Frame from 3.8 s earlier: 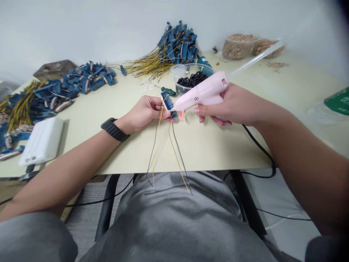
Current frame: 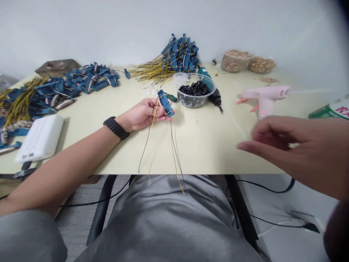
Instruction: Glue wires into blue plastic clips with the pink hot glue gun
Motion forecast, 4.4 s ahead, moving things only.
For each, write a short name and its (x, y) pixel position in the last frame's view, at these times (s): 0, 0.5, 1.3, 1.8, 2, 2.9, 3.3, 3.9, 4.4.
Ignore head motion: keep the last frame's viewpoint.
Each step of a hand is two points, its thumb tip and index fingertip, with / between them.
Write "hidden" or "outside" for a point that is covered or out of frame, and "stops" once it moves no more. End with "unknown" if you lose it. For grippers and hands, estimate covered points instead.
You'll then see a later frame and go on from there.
blue plastic clip with wires: (165, 103) (166, 107) (167, 106) (171, 105) (170, 107) (171, 110) (173, 107) (173, 109) (178, 112)
left hand: (169, 115)/(158, 114) (165, 117)/(158, 118) (166, 116)/(160, 119) (168, 117)/(161, 120) (164, 115)/(163, 120) (139, 141)/(146, 149) (148, 125)/(144, 123) (169, 125)/(146, 125) (160, 130)/(155, 131)
right hand: (224, 138)/(252, 142) (168, 130)/(155, 94) (167, 126)/(156, 96) (170, 124)/(161, 98) (169, 126)/(161, 98) (168, 128)/(162, 101) (171, 124)/(166, 100) (172, 124)/(167, 99) (178, 126)/(172, 103)

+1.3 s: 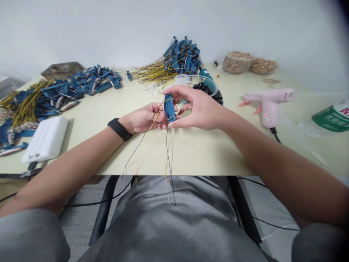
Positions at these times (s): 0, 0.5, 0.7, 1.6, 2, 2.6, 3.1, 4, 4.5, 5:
blue plastic clip with wires: (170, 108) (173, 107) (173, 109) (173, 112) (175, 109) (175, 111) (180, 113) (202, 123) stops
left hand: (169, 118)/(163, 120) (171, 119)/(164, 121) (167, 117)/(166, 122) (143, 143)/(148, 150) (150, 126)/(147, 125) (172, 127)/(149, 127) (163, 131)/(157, 133) (169, 134)/(168, 131) (164, 130)/(164, 127) (191, 134)/(190, 116)
right hand: (170, 128)/(158, 98) (173, 126)/(163, 100) (172, 127)/(164, 101) (171, 130)/(165, 103) (174, 126)/(169, 101) (175, 126)/(169, 101) (180, 127)/(174, 105) (200, 135)/(194, 115) (198, 138)/(192, 112) (213, 133)/(213, 133)

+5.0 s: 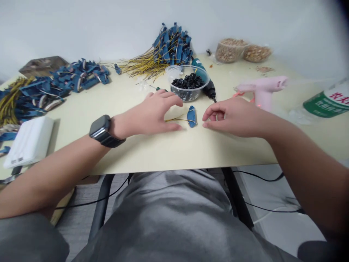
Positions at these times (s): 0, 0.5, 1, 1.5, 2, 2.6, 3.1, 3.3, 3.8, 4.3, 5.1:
left hand: (183, 128)/(182, 109) (199, 133)/(196, 105) (198, 131)/(191, 112) (198, 130)/(187, 121) (197, 129)/(184, 125) (196, 131)/(184, 126) (194, 130)/(184, 127) (192, 130)/(184, 126) (193, 123)/(186, 126) (190, 125)/(187, 127) (189, 124)/(185, 126)
right hand: (206, 126)/(206, 125) (201, 127)/(199, 128) (197, 129)/(198, 126) (198, 126)/(196, 126) (198, 125)/(197, 127) (192, 126)/(196, 128) (190, 127)/(199, 129) (188, 126)/(198, 129) stops

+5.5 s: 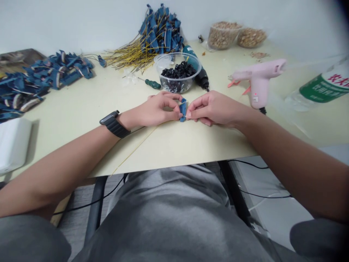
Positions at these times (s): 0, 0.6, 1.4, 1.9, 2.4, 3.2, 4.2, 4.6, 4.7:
left hand: (182, 117)/(179, 120) (181, 119)/(178, 120) (188, 128)/(185, 100) (187, 126)/(185, 101) (187, 126)/(185, 100) (185, 128)/(185, 100) (185, 129)/(182, 99) stops
right hand: (183, 119)/(189, 120) (184, 119)/(190, 121) (183, 119)/(189, 121) (182, 119)/(188, 121) (184, 119)/(189, 120) (183, 118)/(188, 119) (190, 103)/(186, 105) stops

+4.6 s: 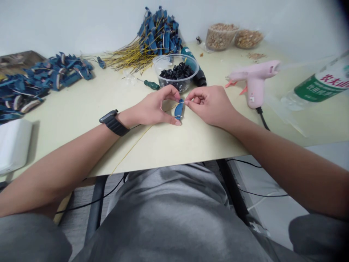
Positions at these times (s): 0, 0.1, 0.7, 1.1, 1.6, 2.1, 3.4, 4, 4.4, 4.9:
left hand: (184, 129)/(180, 100) (183, 129)/(180, 101) (182, 128)/(179, 101) (183, 128)/(178, 102) (182, 127)/(177, 106) (181, 126)/(177, 107) (177, 130)/(178, 100) (177, 131)/(179, 100) (178, 131)/(178, 102) (178, 130)/(177, 105)

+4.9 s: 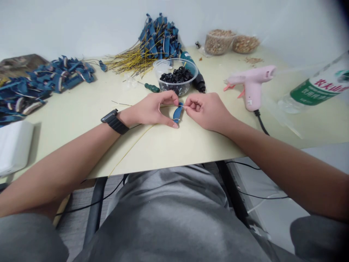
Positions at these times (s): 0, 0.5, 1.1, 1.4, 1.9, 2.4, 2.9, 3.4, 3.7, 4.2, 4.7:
left hand: (178, 132)/(177, 108) (177, 132)/(177, 110) (176, 132)/(175, 109) (177, 131)/(174, 109) (181, 133)/(176, 105) (187, 133)/(180, 100) (186, 133)/(179, 100) (185, 133)/(176, 102) (183, 133)/(177, 102) (178, 135)/(177, 101) (175, 135)/(177, 102)

